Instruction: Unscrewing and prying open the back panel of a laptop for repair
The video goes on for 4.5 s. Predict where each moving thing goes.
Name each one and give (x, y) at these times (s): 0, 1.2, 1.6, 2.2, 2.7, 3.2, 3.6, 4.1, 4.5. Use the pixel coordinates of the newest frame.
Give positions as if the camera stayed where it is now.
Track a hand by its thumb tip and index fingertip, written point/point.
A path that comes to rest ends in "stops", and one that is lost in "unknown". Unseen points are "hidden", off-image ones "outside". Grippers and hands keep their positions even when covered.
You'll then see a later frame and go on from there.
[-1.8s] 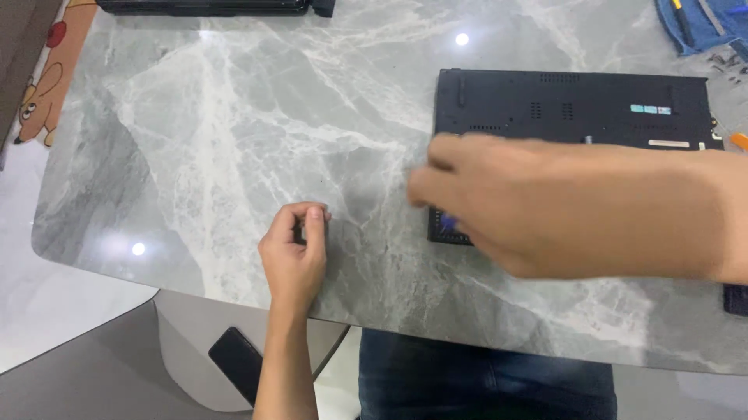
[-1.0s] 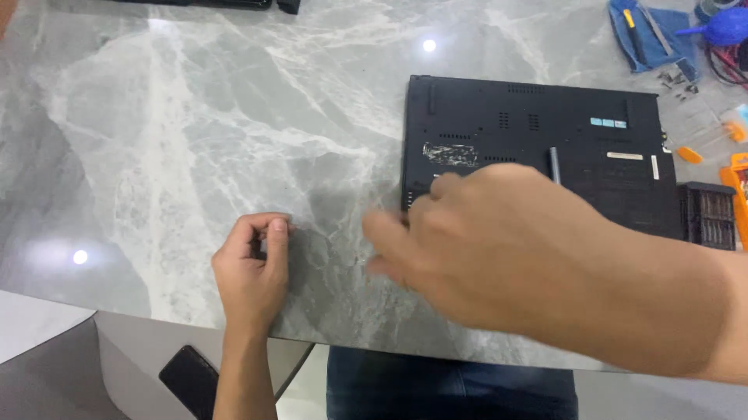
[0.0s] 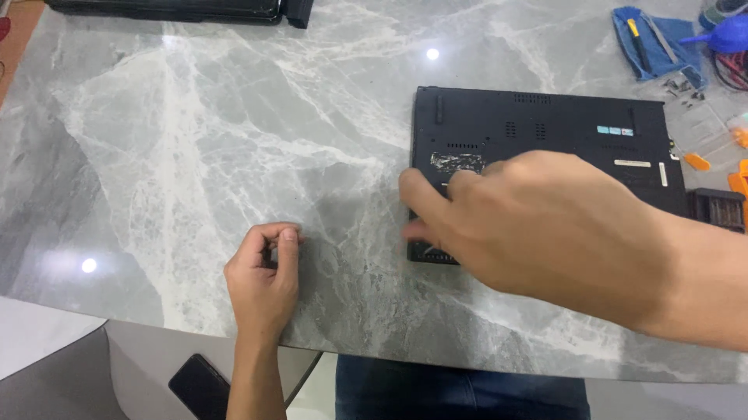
left hand: (287, 233)/(295, 236) (288, 230)/(297, 232) (288, 230)/(298, 231) (286, 228)/(296, 232) (284, 227)/(297, 233) (285, 228)/(297, 232) (288, 228)/(300, 233) (382, 265)/(378, 242) (427, 250)/(427, 256)
right hand: (407, 245)/(458, 203) (433, 261)/(474, 252) (475, 237)/(516, 263) (423, 315)/(393, 237) (496, 261)/(480, 284) (491, 262)/(510, 256) (451, 228)/(456, 220) (438, 258)/(471, 251) (420, 304)/(433, 234)

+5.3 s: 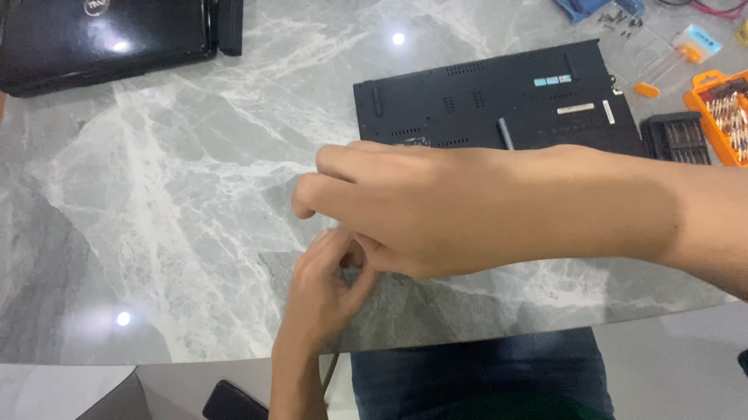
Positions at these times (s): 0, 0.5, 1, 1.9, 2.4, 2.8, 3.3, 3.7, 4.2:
left hand: (372, 256)/(359, 264) (360, 271)/(360, 248) (383, 254)/(379, 242) (390, 246)/(386, 243) (388, 249)/(381, 249) (390, 259)/(383, 252) (386, 260)/(375, 246) (386, 260)/(368, 229) (302, 266)/(388, 215)
right hand: (362, 231)/(319, 219) (372, 211)/(321, 204) (385, 206)/(338, 197) (381, 217)/(359, 205) (384, 213)/(406, 201) (386, 251)/(409, 239) (405, 227)/(387, 226) (390, 226)/(412, 257) (312, 259)/(411, 240)

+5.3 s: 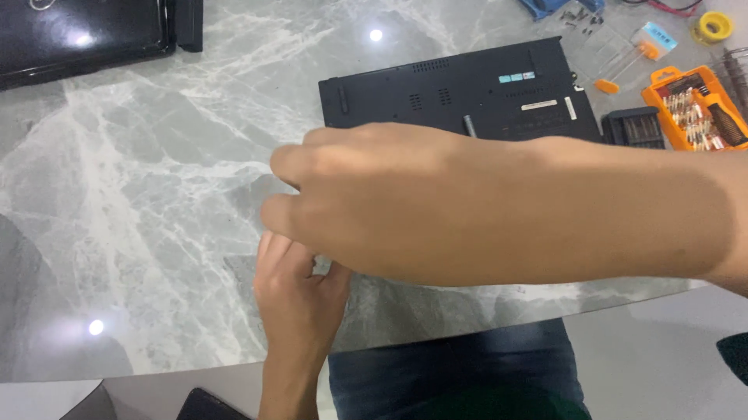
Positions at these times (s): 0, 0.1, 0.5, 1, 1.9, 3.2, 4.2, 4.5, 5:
left hand: (333, 248)/(331, 255) (333, 250)/(327, 261) (329, 257)/(336, 259) (342, 244)/(344, 211) (327, 254)/(338, 230) (330, 235)/(319, 262) (334, 237)/(323, 267) (330, 242)/(322, 269) (315, 262)/(296, 219)
right hand: (353, 206)/(371, 231) (361, 212)/(406, 229) (405, 218)/(463, 210) (306, 295)/(321, 263) (298, 281)/(329, 210) (363, 207)/(367, 228) (357, 214)/(367, 227) (381, 217)/(394, 258) (373, 228)/(415, 233)

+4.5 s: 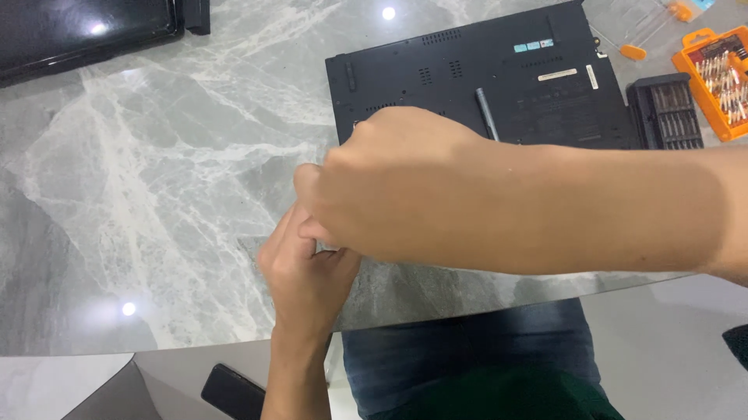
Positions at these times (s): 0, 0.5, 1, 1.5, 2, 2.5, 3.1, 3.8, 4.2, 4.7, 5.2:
left hand: (334, 220)/(326, 246) (319, 239)/(299, 196) (203, 265)/(199, 254) (204, 267)/(203, 256) (205, 269)/(205, 256) stops
right hand: (384, 193)/(398, 234) (375, 204)/(418, 208) (343, 210)/(247, 190) (353, 212)/(361, 214) (338, 233)/(371, 204) (384, 196)/(459, 186) (378, 192)/(422, 183) (367, 165)/(418, 174) (372, 201)/(411, 192) (328, 234)/(304, 204) (349, 206)/(363, 216)

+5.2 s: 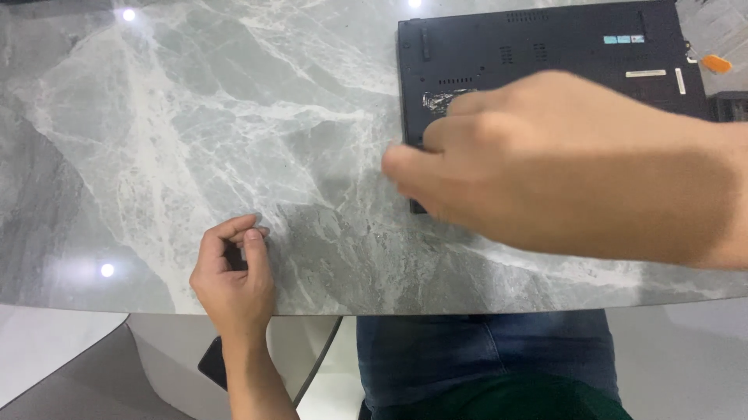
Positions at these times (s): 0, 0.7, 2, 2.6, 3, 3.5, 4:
blue-handled screwdriver: hidden (426, 187) hidden hidden (426, 153) (425, 102) (315, 138)
slim gray precision screwdriver: (572, 90) (572, 90) (572, 90) (572, 90) (572, 90) (572, 90) (554, 121)
left hand: (248, 232)/(252, 221) (247, 232)/(252, 221) (248, 233)/(254, 220) (378, 205)/(376, 176) (382, 210)/(383, 182) (428, 148)/(406, 83) (320, 153)/(303, 129)
right hand: (450, 179)/(469, 191) (503, 148)/(424, 160) (463, 199)/(441, 189) (395, 204)/(504, 160) (498, 157)/(554, 170) (499, 144)/(495, 42) (545, 96)/(572, 123)

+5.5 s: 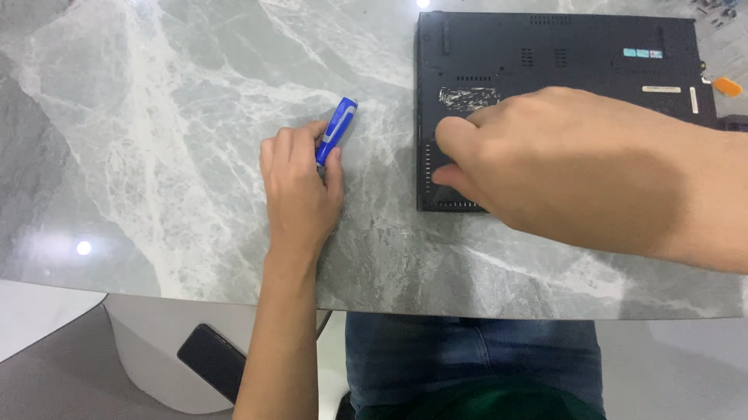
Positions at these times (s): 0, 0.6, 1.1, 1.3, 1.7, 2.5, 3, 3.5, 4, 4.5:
right hand: (445, 184)/(509, 170) (433, 193)/(521, 191) (509, 177)/(500, 199) (437, 203)/(519, 178) (479, 194)/(498, 182) (444, 189)/(451, 182) (440, 221)/(469, 187) (440, 185)/(472, 177) (445, 180)/(475, 172) (443, 178)/(468, 172)

